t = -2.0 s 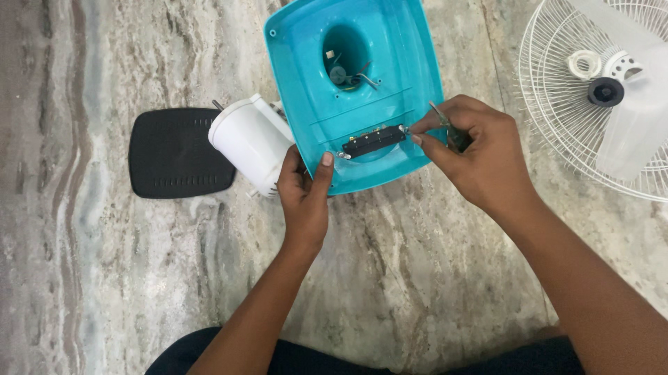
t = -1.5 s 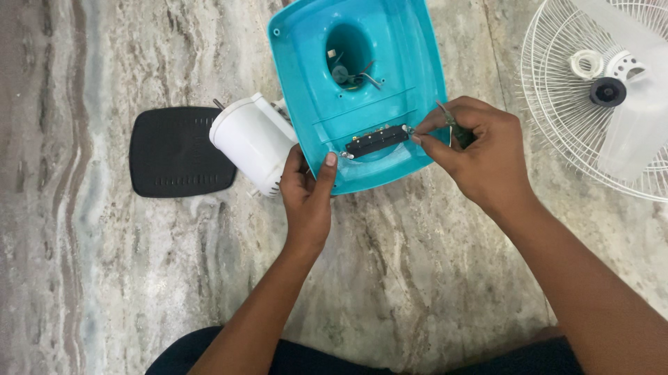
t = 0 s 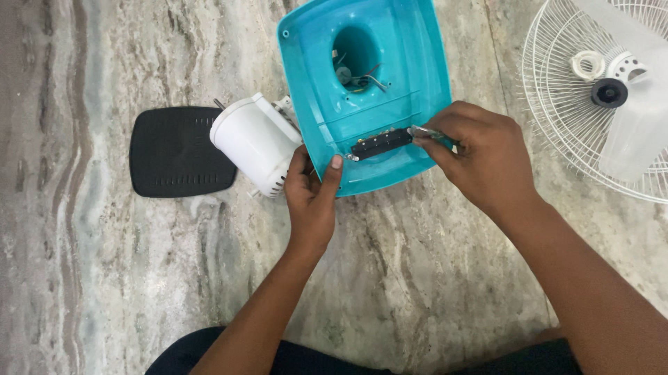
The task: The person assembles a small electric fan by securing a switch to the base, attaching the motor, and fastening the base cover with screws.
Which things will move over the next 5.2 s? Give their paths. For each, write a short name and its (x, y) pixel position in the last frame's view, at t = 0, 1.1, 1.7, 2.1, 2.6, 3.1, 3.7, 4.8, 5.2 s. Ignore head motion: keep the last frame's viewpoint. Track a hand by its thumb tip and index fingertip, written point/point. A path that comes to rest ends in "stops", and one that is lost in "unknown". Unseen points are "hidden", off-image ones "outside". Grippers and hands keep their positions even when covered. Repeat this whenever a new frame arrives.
green-handled screwdriver: (440, 139) (454, 151) (451, 152) (441, 152) (431, 145) (430, 147) (425, 148) (415, 148) (415, 149)
left hand: (336, 160)/(330, 144) (347, 163)/(331, 142) (349, 163)/(333, 144) (351, 165)/(334, 147) (348, 163)/(331, 145) (350, 164)/(333, 145) (347, 165)/(330, 143) (342, 164)/(326, 142) (342, 163)/(326, 143)
right hand: (418, 143)/(426, 134) (439, 158)/(440, 146) (440, 159)/(441, 150) (436, 160)/(447, 157) (440, 155)/(445, 152) (437, 157)/(442, 152) (428, 157)/(438, 154) (419, 154)/(439, 163) (418, 153)/(434, 160)

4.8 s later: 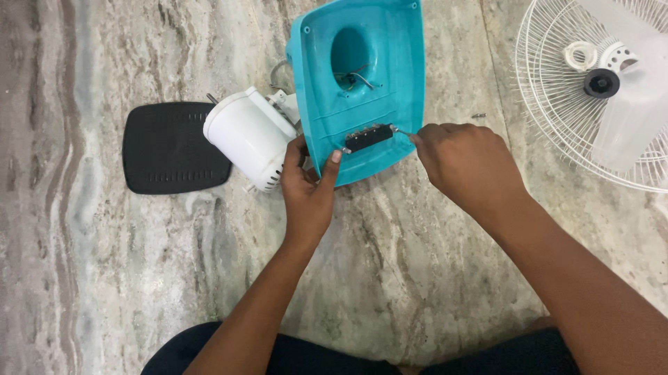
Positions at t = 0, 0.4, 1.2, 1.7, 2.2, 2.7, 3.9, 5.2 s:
green-handled screwdriver: (411, 136) (410, 137) (410, 135) (410, 135) (416, 136) (412, 138) (410, 140) (407, 149)
left hand: (336, 154)/(319, 131) (336, 153)/(320, 132) (332, 152)/(318, 133) (333, 153)/(320, 134) (331, 153)/(317, 134) (333, 153)/(318, 131) (335, 156)/(334, 144) (331, 155)/(334, 148)
right hand: (415, 143)/(435, 151) (413, 141)/(430, 148) (420, 142)/(438, 151) (412, 139)/(435, 148) (423, 142)/(428, 141) (415, 145)/(432, 146) (423, 149)/(424, 150) (407, 155)/(406, 148)

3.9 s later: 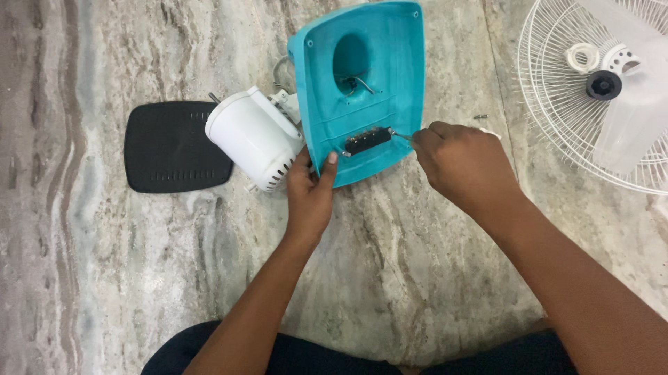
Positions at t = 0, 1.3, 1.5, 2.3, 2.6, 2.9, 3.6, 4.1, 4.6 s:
green-handled screwdriver: (410, 139) (408, 148) (400, 142) (411, 147) (393, 159) (378, 170) (370, 167) (375, 174) (379, 169)
left hand: (335, 154)/(334, 143) (331, 153)/(334, 146) (332, 154)/(334, 147) (333, 154)/(331, 143) (337, 153)/(333, 148) (338, 153)/(337, 151) (342, 154)/(340, 157) (341, 156)/(334, 147) (339, 157)/(331, 139)
right hand: (423, 148)/(425, 148) (407, 153)/(406, 146) (405, 152)/(412, 151) (401, 148)/(403, 146) (386, 164)/(384, 152) (370, 175)/(369, 168) (370, 172)/(375, 170) (369, 174)/(368, 183) (371, 170)/(365, 175)

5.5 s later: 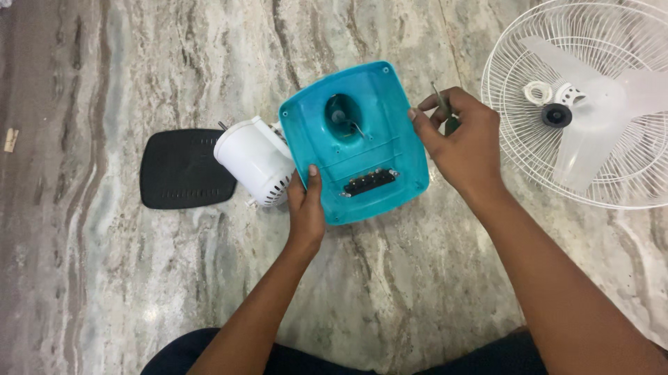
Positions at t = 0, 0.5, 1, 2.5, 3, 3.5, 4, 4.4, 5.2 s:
teal plastic fan base: (355, 143) (396, 167) (386, 166) (381, 160) (388, 167) (384, 176) (380, 183) (357, 163) (355, 157)
green-handled screwdriver: (446, 111) (385, 169) (389, 157) (405, 155) (413, 144) (385, 173) (395, 173) (412, 152) (417, 141)
white fan motor: (256, 160) (256, 160) (256, 160) (263, 158) (260, 155) (249, 153) (241, 157) stops
white cylindrical capacitor: (338, 117) hidden hidden hidden hidden hidden (380, 164) (353, 145) (395, 138)
left hand: (313, 165)/(322, 159) (355, 186)/(354, 186) (343, 182)/(348, 184) (279, 151)/(211, 151) (279, 181)/(219, 110) (269, 158)/(211, 122) (359, 191)/(354, 153) (322, 165)/(307, 137) (323, 162)/(311, 138)
right hand: (415, 115)/(425, 113) (392, 168)/(391, 162) (386, 169)/(387, 157) (404, 168)/(395, 156) (396, 168)/(404, 144) (396, 181)/(400, 175) (398, 185)/(405, 179) (385, 165)/(393, 169) (385, 158)/(394, 119)

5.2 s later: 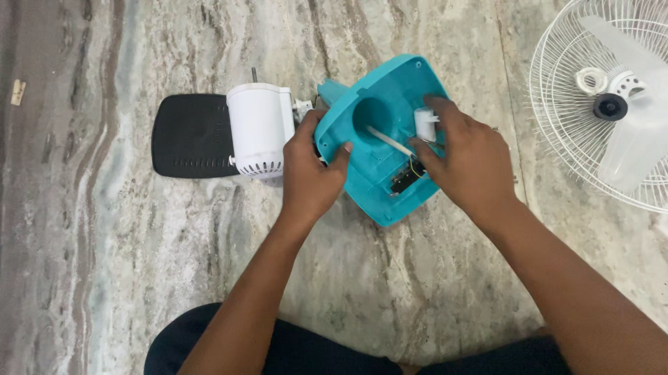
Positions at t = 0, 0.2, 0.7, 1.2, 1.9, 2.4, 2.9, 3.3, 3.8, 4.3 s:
teal plastic fan base: (382, 141) (386, 140) (388, 135) (393, 128) (390, 128) (385, 132) (386, 141) (387, 144) (384, 130) (383, 133)
green-handled screwdriver: (454, 127) (455, 125) (460, 117) (435, 165) (426, 172) (419, 176) (443, 177) (479, 134) (452, 174) (444, 165)
white cylindrical capacitor: (425, 124) (427, 126) (418, 124) (396, 190) (385, 187) (412, 151) (402, 147) (421, 118) (392, 182) (392, 158)
left hand: (348, 143)/(337, 116) (350, 148)/(341, 123) (352, 144)/(342, 122) (344, 139)/(332, 116) (342, 136)/(329, 116) (340, 136)/(328, 116) (325, 133)/(324, 89) (323, 130)/(335, 94) (310, 116)/(310, 88) (311, 117)/(312, 89)
right hand: (414, 144)/(429, 102) (414, 141)/(417, 102) (409, 126)/(424, 113) (409, 206)/(398, 183) (404, 194)/(380, 183) (442, 166)/(410, 156) (415, 161)/(412, 137) (442, 120)/(424, 120) (415, 203)/(397, 177) (404, 170)/(404, 150)

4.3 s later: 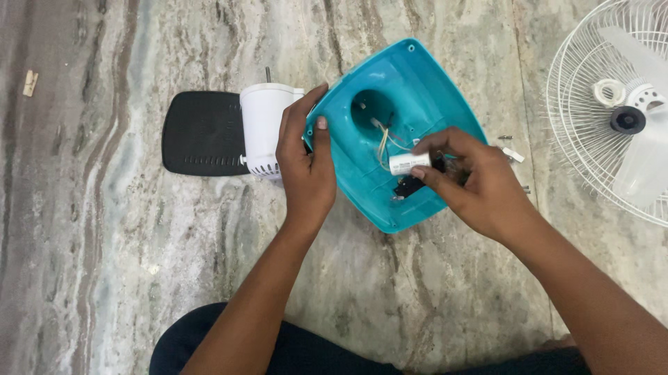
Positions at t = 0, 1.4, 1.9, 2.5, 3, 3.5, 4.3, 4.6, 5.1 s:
teal plastic fan base: (395, 134) (403, 128) (422, 152) (437, 142) (436, 141) (436, 141) (452, 134) (451, 134) (444, 129)
green-handled screwdriver: (457, 169) (500, 127) (498, 132) (503, 136) (596, 105) (544, 124) (534, 119) (543, 113) (541, 103)
black base cover plate: (208, 133) (208, 133) (208, 133) (208, 133) (208, 133) (208, 133) (210, 162) (226, 167) (223, 178)
white cylindrical capacitor: (409, 164) (443, 166) stops
left hand: (321, 116)/(324, 88) (342, 120)/(311, 88) (267, 114)/(238, 93) (291, 130)/(235, 103) (285, 128)/(229, 94) (236, 116)/(210, 95) (180, 181)/(143, 170) (179, 196)/(166, 191) (230, 187)/(148, 180)
right hand: (415, 173)/(415, 152) (471, 135)/(469, 139) (481, 138)/(477, 143) (479, 140)/(489, 125) (581, 120)/(573, 116) (527, 125)/(531, 124) (517, 124)/(519, 122) (525, 118)/(523, 115) (521, 111)/(522, 108)

